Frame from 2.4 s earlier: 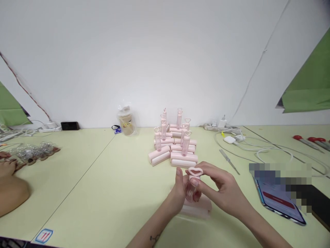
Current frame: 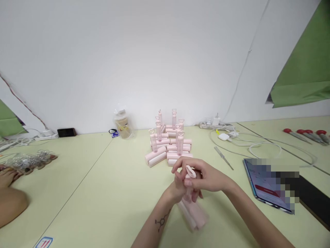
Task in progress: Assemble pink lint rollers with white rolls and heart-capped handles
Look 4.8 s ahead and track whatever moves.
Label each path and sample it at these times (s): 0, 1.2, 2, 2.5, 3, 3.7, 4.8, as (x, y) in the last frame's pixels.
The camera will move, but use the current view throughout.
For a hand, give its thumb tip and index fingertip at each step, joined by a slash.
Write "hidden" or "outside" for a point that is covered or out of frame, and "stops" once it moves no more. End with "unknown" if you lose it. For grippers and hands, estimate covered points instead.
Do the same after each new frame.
pink lint roller (frame): (192, 209) (193, 204) (179, 168) (182, 171) (182, 171) (182, 171) (188, 154)
pink lint roller (frame): (156, 154) (156, 154) (156, 154) (155, 157) (155, 157) (160, 155) (164, 158)
white lint roll: hidden hidden hidden hidden hidden (182, 171) (186, 159)
clear pink handle tube: (189, 191) hidden (181, 154) (183, 158) (183, 158) (183, 158) (188, 143)
left hand: (174, 171)/(195, 188) (186, 185)/(197, 188) (151, 161)/(154, 152) (154, 125)/(153, 124) (156, 128)/(156, 128) (164, 153)/(162, 151) (159, 163)/(155, 150)
right hand: (183, 183)/(183, 181) (187, 185)/(184, 164) (187, 173)/(182, 163) (179, 128)/(178, 124) (178, 130)/(176, 128) (190, 141)/(187, 137) (190, 153)/(188, 141)

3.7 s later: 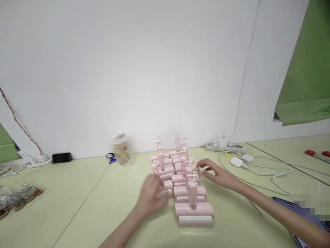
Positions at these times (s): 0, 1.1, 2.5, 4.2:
pink lint roller (frame): (194, 210) (197, 186) (195, 189) (195, 184)
pink lint roller (frame): (164, 187) (169, 191) (167, 193) (164, 205)
white lint roll: (195, 220) (197, 198) (196, 198) (196, 191)
clear pink handle tube: hidden hidden (165, 178) (177, 187)
pink heart cap: hidden hidden (162, 165) (189, 168)
clear pink handle tube: (193, 194) (197, 173) (196, 173) (194, 170)
left hand: (168, 190)/(166, 185) (163, 203)/(157, 183) (168, 214)/(157, 174) (158, 206)/(156, 193)
right hand: (199, 171)/(195, 166) (202, 188)/(196, 170) (196, 197)/(195, 174) outside/(221, 236)

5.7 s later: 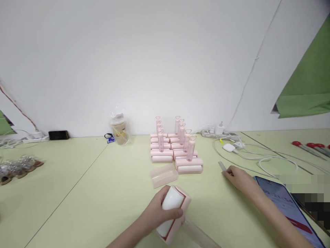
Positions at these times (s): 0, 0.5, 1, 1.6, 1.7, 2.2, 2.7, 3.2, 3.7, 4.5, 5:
slim metal prying tool: (223, 168) (206, 196) (209, 212) (193, 213) (191, 214) (196, 217) (197, 195) (189, 188) (190, 185) (198, 172) (192, 146)
white lint roll: (170, 209) (168, 214) (169, 215) (165, 211) (164, 210) (160, 202) (157, 174) (160, 171) (160, 171) (154, 170) (167, 162)
clear pink handle tube: (200, 236) (198, 225) (199, 232) hidden hidden hidden (200, 222) stops
pink heart cap: hidden (219, 233) hidden hidden hidden hidden hidden hidden hidden (227, 232) (227, 232)
left hand: (180, 214)/(176, 200) (177, 209)/(172, 194) (178, 211)/(175, 197) (176, 198)/(171, 190) (177, 198)/(171, 190) (168, 187)/(164, 186) (161, 175)/(159, 170) (162, 176)/(161, 170) (162, 176)/(161, 170) (157, 174)/(154, 168) (171, 168)/(171, 159)
right hand: (223, 170)/(226, 175) (197, 195)/(192, 197) (201, 212)/(188, 211) (187, 214)/(173, 206) (188, 212)/(173, 204) (193, 210)/(179, 203) (185, 190)/(176, 184) (180, 184)/(171, 178) (181, 181)/(173, 178) (186, 168)/(187, 169) (183, 138)/(184, 149)

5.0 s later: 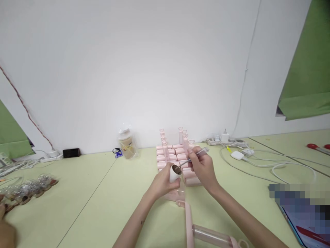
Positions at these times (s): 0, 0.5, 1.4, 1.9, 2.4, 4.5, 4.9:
pink lint roller (frame): (193, 176) (193, 176) (193, 176) (177, 190) (160, 206) (156, 198) (156, 198)
slim metal prying tool: (195, 156) hidden hidden hidden (234, 215) hidden (250, 241)
white lint roll: (174, 174) (171, 173) (165, 180) (158, 181) stops
translucent pink roller cover: (174, 195) (174, 195) (165, 190) (160, 189) stops
clear pink handle tube: (212, 237) (212, 237) (210, 235) (216, 220) (222, 206) hidden (147, 222)
pink heart cap: (239, 243) (239, 243) outside hidden hidden hidden (224, 220)
left hand: (177, 180)/(177, 171) (178, 178)/(176, 167) (170, 191)/(167, 167) unknown
right hand: (186, 149)/(188, 160) (171, 161)/(166, 156) outside/(212, 236) unknown

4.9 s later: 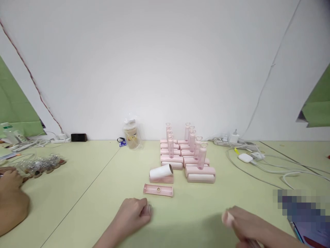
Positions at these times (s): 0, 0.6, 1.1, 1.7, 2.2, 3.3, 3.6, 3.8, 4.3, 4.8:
pink lint roller (frame): (158, 190) (158, 190) (160, 183) (148, 177) stops
pink lint roller (frame): (201, 172) (201, 172) (201, 172) (197, 170) (195, 194) (197, 231) (198, 236) (199, 236) (198, 239) (214, 223)
slim metal prying tool: (254, 242) (189, 181) (168, 184) (195, 176) (212, 195) (252, 202) (259, 222) (261, 247) hidden hidden
white lint roll: (161, 172) (161, 172) (159, 169) (147, 165) stops
white lint roll: (201, 178) (201, 178) (201, 178) (194, 176) (193, 202) (186, 223) (189, 226) (188, 226) (190, 227) (207, 209)
translucent pink roller cover: (162, 180) (162, 180) (161, 176) (150, 171) stops
translucent pink roller cover: hidden hidden hidden hidden (194, 203) (193, 195) stops
clear pink handle tube: (148, 209) (165, 203) (157, 190) (144, 185) (142, 188) stops
pink heart cap: (227, 218) (156, 194) stops
clear pink handle tube: (202, 158) (202, 158) (202, 158) (202, 155) (196, 179) outside outside outside hidden hidden
left hand: (149, 212)/(148, 217) (164, 206)/(169, 195) (161, 194)/(159, 166) (147, 191)/(145, 163) (187, 210)/(176, 175) (200, 237)/(195, 214) (203, 241)/(192, 214) (202, 240)/(192, 215) (206, 247)/(196, 219) (220, 225)/(215, 207)
right hand: (226, 230)/(237, 242) (182, 179)/(173, 180) (167, 197)/(168, 164) (189, 172)/(191, 167) (206, 200)/(205, 191) (231, 208)/(241, 217) (254, 229)/(256, 233) outside outside (228, 234)/outside

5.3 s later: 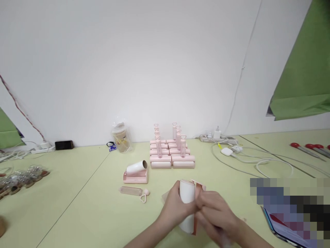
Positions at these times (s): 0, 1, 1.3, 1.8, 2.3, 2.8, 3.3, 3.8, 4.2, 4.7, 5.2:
pink lint roller (frame): (197, 207) (196, 193) (206, 184) (204, 199) (204, 199) (204, 199) (204, 199) (204, 199) (207, 195) (184, 215) (147, 210)
slim metal prying tool: hidden (201, 179) (201, 178) (200, 178) (205, 172) (204, 168) (204, 161) (204, 157) (224, 197) (216, 232) hidden
white lint roll: (187, 205) (184, 193) (172, 178) (178, 185) (174, 178) (176, 182) (170, 178) (175, 176) (171, 178) (163, 177) (163, 177)
translucent pink roller cover: (168, 196) (168, 196) (168, 196) (168, 196) (168, 196) (168, 196) (168, 196) (168, 196) (170, 184) (164, 182) (164, 182)
clear pink handle tube: hidden hidden hidden hidden hidden hidden (227, 202) (227, 202) (226, 198) (206, 239) (215, 223)
left hand: (202, 202)/(193, 188) (192, 183)/(183, 175) (182, 174)/(173, 169) (183, 191)/(180, 183) (180, 182)/(177, 178) (182, 184)/(180, 179) (172, 174)/(173, 171) (178, 180)/(172, 168) (176, 190)/(175, 172) (202, 233)/(197, 211) (157, 217)/(158, 208)
right hand: (203, 210)/(213, 230) (198, 179)/(206, 183) (205, 170)/(214, 181) (187, 180)/(184, 173) (193, 179)/(187, 173) (204, 153)/(189, 156) (175, 201)/(172, 168) (201, 158)/(192, 157) (223, 205)/(224, 199) (200, 230)/(205, 233) (228, 230)/(225, 233)

